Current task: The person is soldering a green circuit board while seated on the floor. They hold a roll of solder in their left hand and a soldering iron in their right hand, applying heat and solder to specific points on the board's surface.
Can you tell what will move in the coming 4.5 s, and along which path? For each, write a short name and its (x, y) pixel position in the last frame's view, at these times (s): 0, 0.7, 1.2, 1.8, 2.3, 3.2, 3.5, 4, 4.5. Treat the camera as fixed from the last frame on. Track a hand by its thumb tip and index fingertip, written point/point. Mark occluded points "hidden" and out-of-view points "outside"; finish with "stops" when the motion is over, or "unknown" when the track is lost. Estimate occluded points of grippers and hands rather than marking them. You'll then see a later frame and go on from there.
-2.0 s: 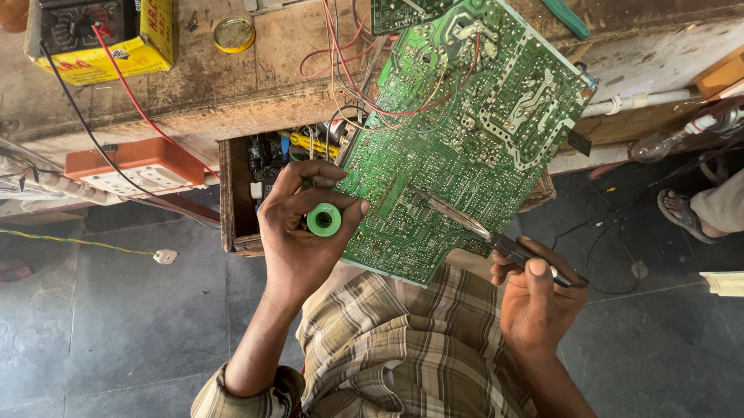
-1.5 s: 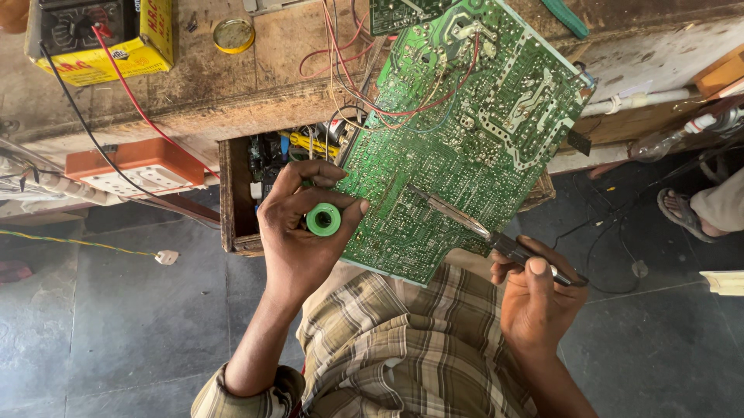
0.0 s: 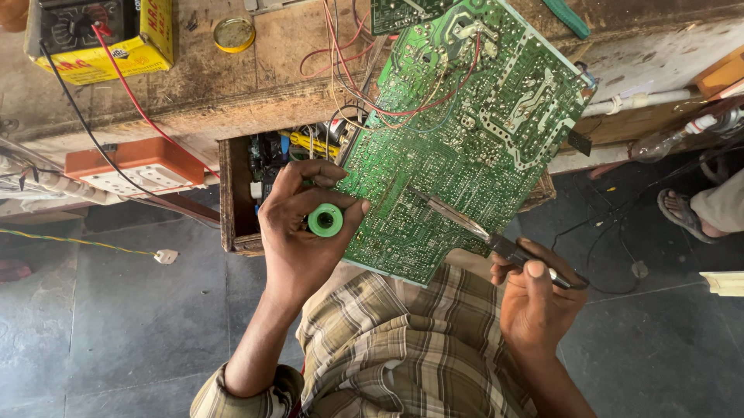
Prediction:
green solder roll: (325, 219) (355, 222) stops
left hand: (363, 206)/(353, 201) (386, 209)/(376, 204) (390, 208)/(381, 200) stops

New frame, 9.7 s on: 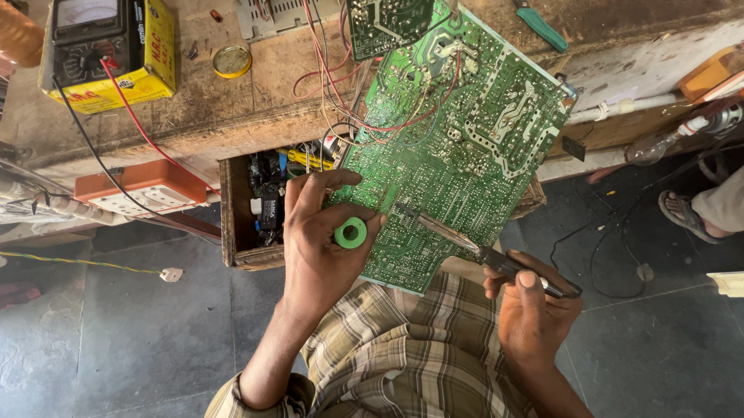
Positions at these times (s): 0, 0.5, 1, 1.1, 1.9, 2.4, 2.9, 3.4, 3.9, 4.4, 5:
right hand: (527, 274)/(516, 255) (524, 267)/(510, 250) (522, 268)/(506, 251) (521, 267)/(506, 250) (517, 272)/(505, 252) (515, 282)/(511, 262) (518, 276)/(510, 254) stops

